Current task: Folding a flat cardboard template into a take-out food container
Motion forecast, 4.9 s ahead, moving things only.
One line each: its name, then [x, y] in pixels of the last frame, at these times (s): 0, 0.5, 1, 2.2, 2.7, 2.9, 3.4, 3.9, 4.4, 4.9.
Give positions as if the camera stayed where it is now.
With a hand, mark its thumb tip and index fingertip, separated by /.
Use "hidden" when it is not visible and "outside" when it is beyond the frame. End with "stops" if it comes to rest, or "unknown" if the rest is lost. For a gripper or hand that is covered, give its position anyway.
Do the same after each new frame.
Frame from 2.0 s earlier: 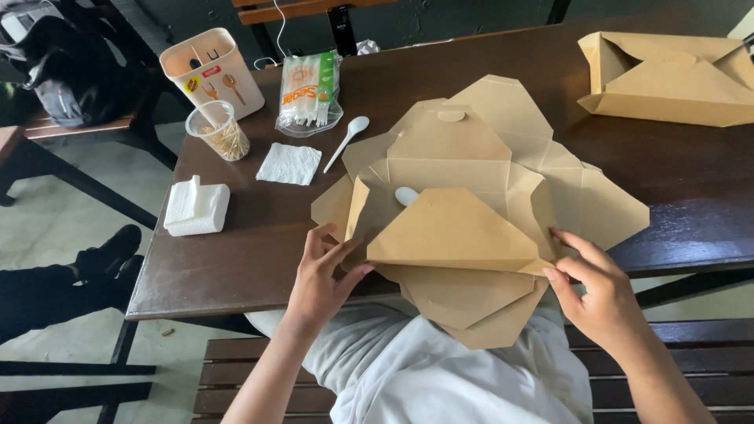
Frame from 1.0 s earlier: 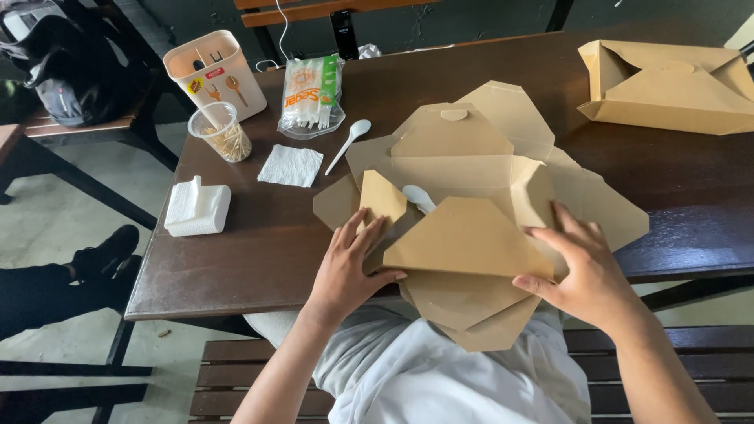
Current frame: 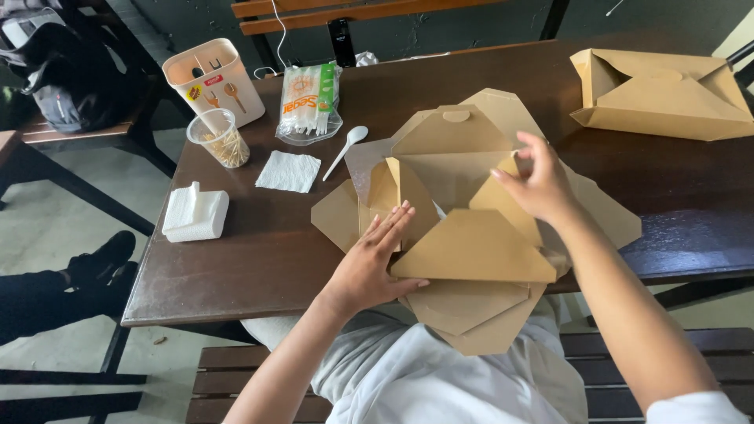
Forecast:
brown cardboard take-out box: [464, 218] [466, 214] [464, 216] [457, 236] [462, 239] [462, 239] [463, 227] [458, 230] [452, 234] [445, 241]
left hand: [422, 286]/[414, 211] [418, 283]/[417, 223] [435, 280]/[416, 218] [426, 288]/[424, 219] [435, 307]/[424, 229] [437, 306]/[424, 232] [438, 301]/[416, 228] [438, 295]/[413, 223] [425, 236]/[424, 224] [428, 216]/[426, 210]
right hand: [495, 176]/[519, 137] [477, 164]/[481, 152] [484, 140]/[484, 147] [475, 186]/[465, 185] [487, 201]/[502, 193] [496, 213]/[496, 211] [484, 166]/[477, 142] [465, 188]/[455, 187] [462, 194]/[463, 205] [463, 203]/[454, 225]

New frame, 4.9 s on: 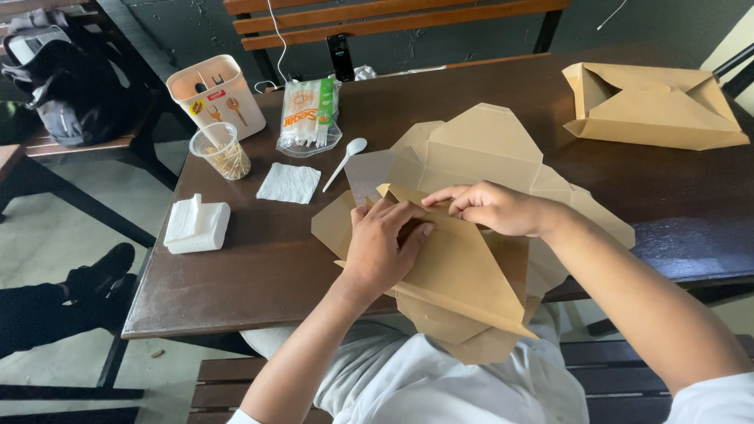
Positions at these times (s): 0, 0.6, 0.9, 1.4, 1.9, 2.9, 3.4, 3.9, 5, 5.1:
brown cardboard take-out box: [443, 253] [444, 256] [443, 259] [441, 260] [445, 265] [455, 273] [451, 275] [459, 279] [431, 267] [431, 268]
left hand: [426, 229]/[424, 223] [433, 235]/[427, 226] [432, 244]/[428, 238] [427, 247]/[421, 245] [428, 256]/[423, 260] [434, 256]/[428, 250] [435, 269]/[432, 270] [432, 271]/[429, 275] [425, 252]/[414, 247] [427, 255]/[417, 252]
right hand: [460, 216]/[451, 238] [453, 222]/[443, 250] [446, 226]/[453, 250] [441, 227]/[444, 247] [441, 229]/[463, 246] [440, 246]/[448, 268] [443, 252]/[453, 269] [449, 259]/[467, 273] [439, 207]/[448, 227] [438, 211]/[445, 232]

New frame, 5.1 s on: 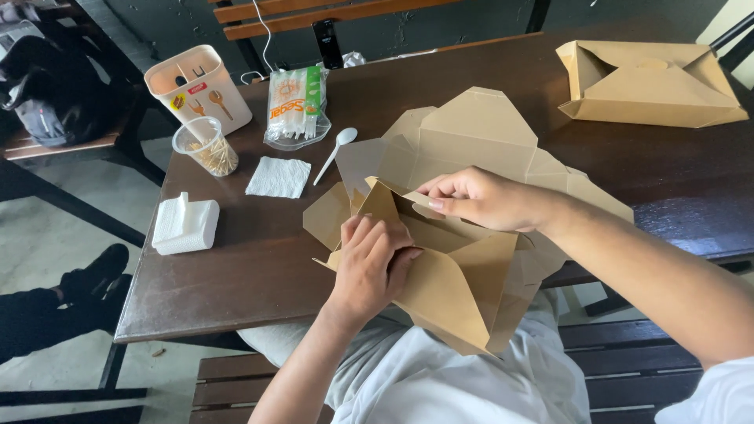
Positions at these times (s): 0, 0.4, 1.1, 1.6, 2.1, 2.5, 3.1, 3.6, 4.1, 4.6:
brown cardboard take-out box: [424, 260] [422, 259] [432, 268] [440, 279] [442, 280] [446, 281] [446, 282] stops
left hand: [420, 247]/[409, 245] [427, 256]/[411, 253] [431, 257]/[413, 253] [428, 261]/[409, 252] [435, 269]/[416, 262] [435, 269]/[415, 264] [437, 270]/[418, 266] [434, 269]/[417, 265] [434, 268]/[417, 257] [427, 285]/[428, 282]
right hand: [430, 201]/[438, 222] [428, 229]/[438, 248] [437, 250]/[456, 266] [433, 251]/[446, 268] [429, 256]/[448, 272] [438, 264]/[459, 273] [437, 263]/[458, 274] [440, 263]/[460, 274] [441, 262]/[446, 278] [448, 262]/[436, 279]

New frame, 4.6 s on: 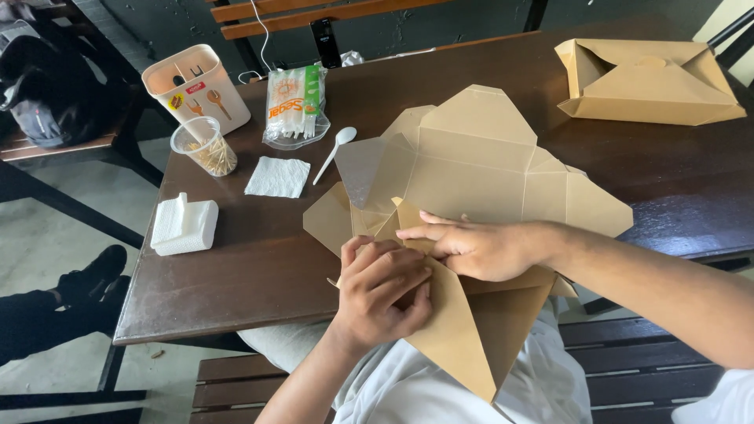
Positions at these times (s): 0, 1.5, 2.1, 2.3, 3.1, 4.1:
brown cardboard take-out box: [445, 286] [428, 279] [434, 280] [440, 280] [459, 270] [461, 262]
left hand: [427, 283]/[428, 280] [431, 272]/[421, 276] [444, 264]/[430, 266] [446, 271]/[432, 263] [439, 260]/[435, 249] [440, 258]/[418, 231]
right hand: [447, 261]/[436, 278] [429, 260]/[434, 266] [452, 266]/[446, 263] [450, 277]/[451, 261] [466, 257]/[464, 259] [471, 250]/[469, 248]

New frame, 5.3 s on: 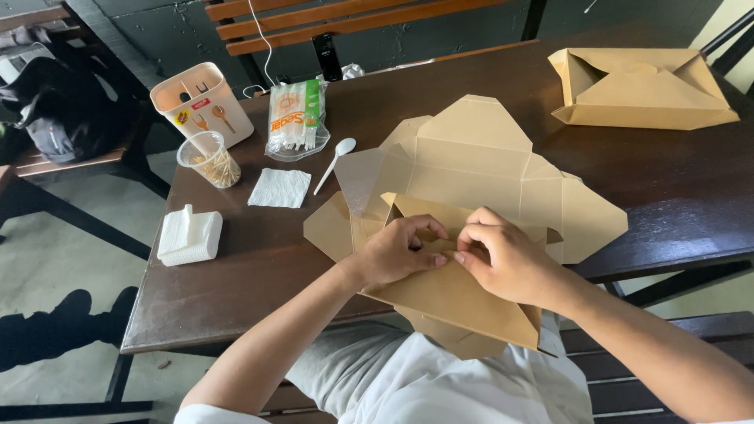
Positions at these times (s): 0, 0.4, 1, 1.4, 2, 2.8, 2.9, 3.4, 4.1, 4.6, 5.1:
left hand: [445, 259]/[443, 238] [440, 264]/[432, 236] [444, 257]/[430, 220] [446, 243]/[441, 225] [447, 252]/[447, 242] [452, 266]/[451, 235] [444, 269]/[430, 232] [491, 348]/[461, 276] [454, 264]/[442, 260] [445, 260]/[439, 265] [444, 259]/[438, 259]
right hand: [462, 258]/[464, 255] [459, 253]/[462, 254] [465, 241]/[462, 234] [469, 269]/[476, 246] [464, 262]/[467, 252] [464, 260]/[459, 255] [464, 260]/[460, 261] [466, 250]/[464, 257] [471, 268]/[467, 280] [464, 276]/[465, 274] [474, 271]/[472, 277]

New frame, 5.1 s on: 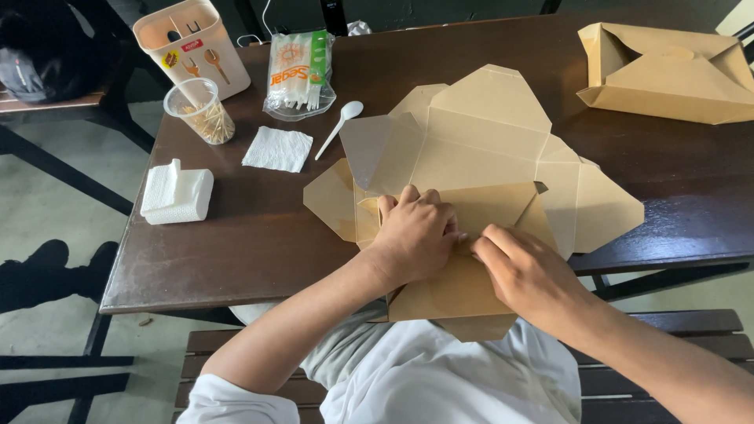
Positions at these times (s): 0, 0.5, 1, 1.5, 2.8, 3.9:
brown cardboard take-out box: [467, 250] [466, 241] [470, 234] [477, 234] [473, 223] [539, 150]
left hand: [453, 237]/[446, 237] [452, 237]/[447, 228] [454, 232]/[455, 226] [459, 222]/[462, 220] [387, 242]/[391, 233] [461, 221]/[433, 162]
right hand: [484, 253]/[482, 259] [477, 235]/[480, 235] [478, 227]/[477, 225] [479, 225]/[486, 224] [565, 204]/[560, 192] [628, 199]/[634, 197]

